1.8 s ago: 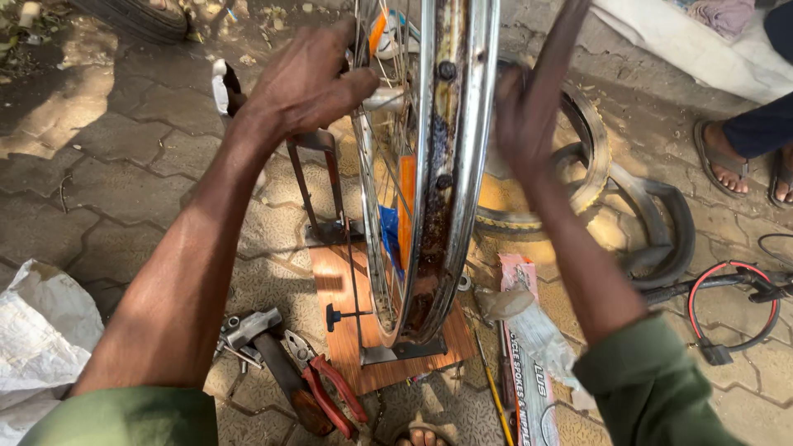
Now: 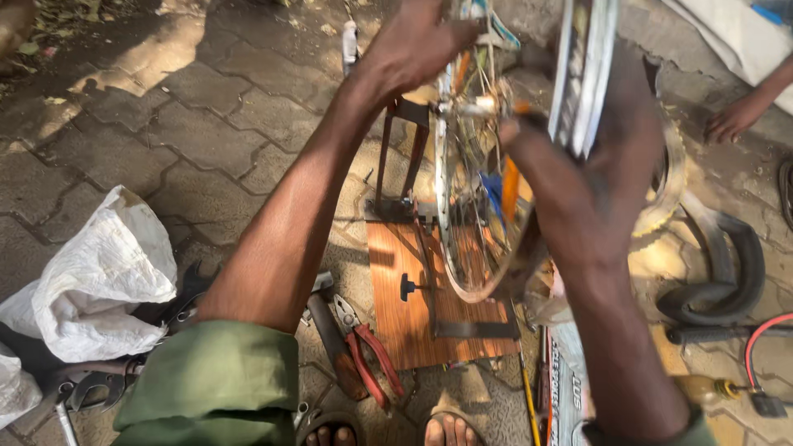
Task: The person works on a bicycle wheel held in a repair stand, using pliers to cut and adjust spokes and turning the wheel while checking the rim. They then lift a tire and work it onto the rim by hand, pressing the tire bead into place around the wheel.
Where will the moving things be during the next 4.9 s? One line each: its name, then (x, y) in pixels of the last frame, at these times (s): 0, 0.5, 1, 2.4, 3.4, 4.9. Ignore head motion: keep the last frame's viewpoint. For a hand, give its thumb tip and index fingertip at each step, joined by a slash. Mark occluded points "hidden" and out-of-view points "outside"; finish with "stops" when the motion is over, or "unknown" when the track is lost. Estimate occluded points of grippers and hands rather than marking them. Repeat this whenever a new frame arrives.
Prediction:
spoked bicycle wheel with reflectors: (508, 136) (533, 122) (546, 115) stops
truing stand with wooden base: (421, 229) (421, 229) (421, 229) (444, 206) (451, 210) (452, 208)
left hand: (494, 6)/outside outside/(428, 27) (451, 4)/(436, 35) (493, 144)/(455, 111) (486, 128)/(421, 103) (489, 123)/(425, 97)

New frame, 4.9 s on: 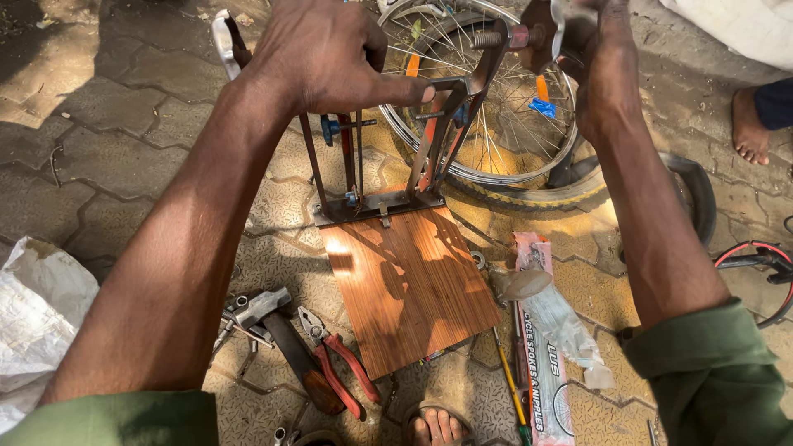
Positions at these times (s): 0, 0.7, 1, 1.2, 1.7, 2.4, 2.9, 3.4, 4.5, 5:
left hand: (422, 105)/(351, 86) (422, 108)/(353, 82) (423, 106)/(357, 81) (424, 106)/(354, 87) (422, 102)/(358, 84) (423, 97)/(360, 82) (429, 96)/(376, 66) unknown
right hand: outside/(568, 5) outside/(550, 31) outside (623, 0)/(574, 5) (612, 5)/(541, 48) (612, 10)/(552, 16) (436, 114)/(465, 22) (456, 102)/(479, 33) (462, 111)/(482, 35) (468, 111)/(480, 41)

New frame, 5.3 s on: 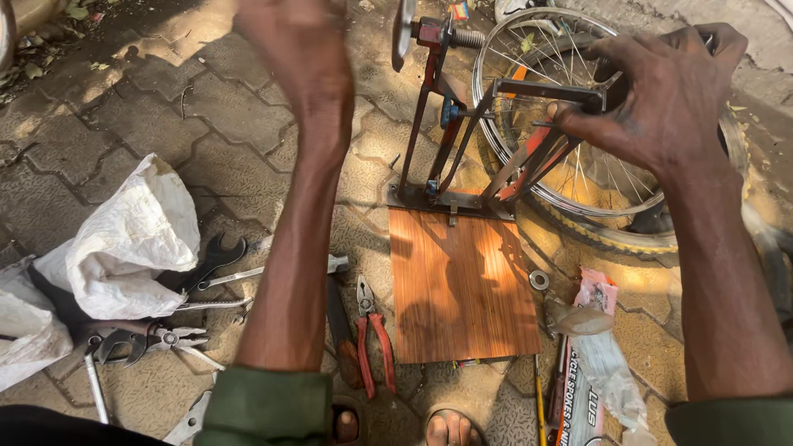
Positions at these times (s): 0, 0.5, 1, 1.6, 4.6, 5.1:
truing stand with wooden base: (458, 206) (458, 207) (457, 206) (460, 207) (324, 111) (265, 58)
left hand: outside/(339, 9) outside outside outside/(367, 13) (375, 227)/(358, 188) (299, 155)/(270, 125)

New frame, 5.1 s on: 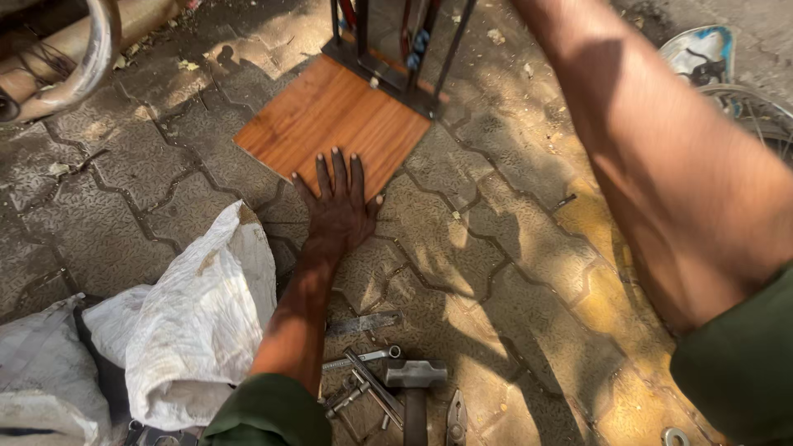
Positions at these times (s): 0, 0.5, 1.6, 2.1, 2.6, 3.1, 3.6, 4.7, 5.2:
spoked bicycle wheel with reflectors: (750, 118) (750, 118) (750, 118) (685, 270) (662, 292) (678, 302) outside (500, 311) (530, 301)
truing stand with wooden base: (369, 84) (349, 80) hidden hidden hidden hidden (536, 208) stops
tire with yellowish tread: (769, 327) (769, 327) (769, 327) (769, 327) (769, 327) (769, 327) (723, 279) hidden hidden
metal washer: (675, 437) (675, 437) (661, 441) outside outside stops
left hand: (381, 196)/(354, 156) (373, 173)/(343, 134) (614, 282)/(598, 246) (626, 229)/(602, 226) (526, 233)/(537, 231) (518, 237)/(514, 242) (590, 327)/(589, 332) (313, 238)/(313, 242) (339, 238)/(337, 245)

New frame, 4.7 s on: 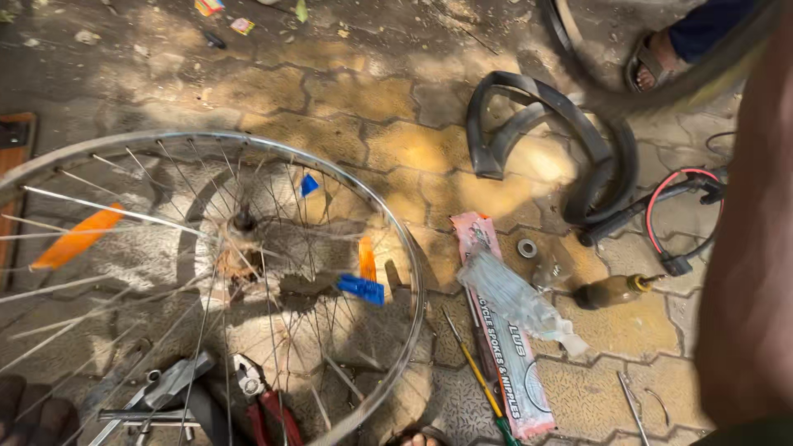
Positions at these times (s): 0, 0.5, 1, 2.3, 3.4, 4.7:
spoked bicycle wheel with reflectors: (223, 266) (244, 240) (304, 161) (312, 136) stops
clear plastic bag: (518, 297) (518, 297) (518, 297) (499, 295) (579, 302) (557, 312)
thin loose spoke: hidden hidden hidden (378, 321) (34, 310) hidden
left hand: (32, 340)/(40, 342) (70, 317)/(80, 324) (164, 240)/(175, 241) (378, 315)/(378, 311) outside (263, 353)/(253, 355)

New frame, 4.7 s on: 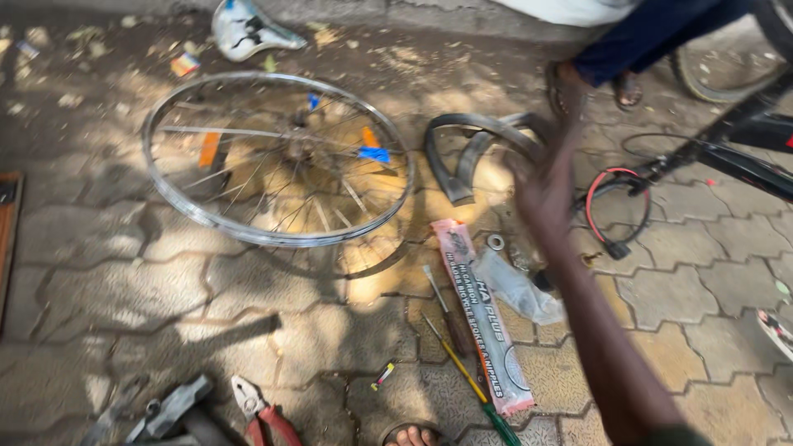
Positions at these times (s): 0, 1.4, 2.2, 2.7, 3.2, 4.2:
black knobby tire: hidden outside hidden hidden (203, 216) (321, 176)
left hand: (255, 386)/(244, 391) (309, 371)/(298, 378) (273, 372)/(261, 382) (279, 346)/(265, 360) (194, 399)/(195, 400) (307, 435)/(296, 403)
right hand: (504, 163)/(568, 111) (428, 326)/(415, 305) (639, 142)/(705, 89) (451, 194)/(441, 170) (380, 158)/(289, 209) (416, 201)/(449, 171)

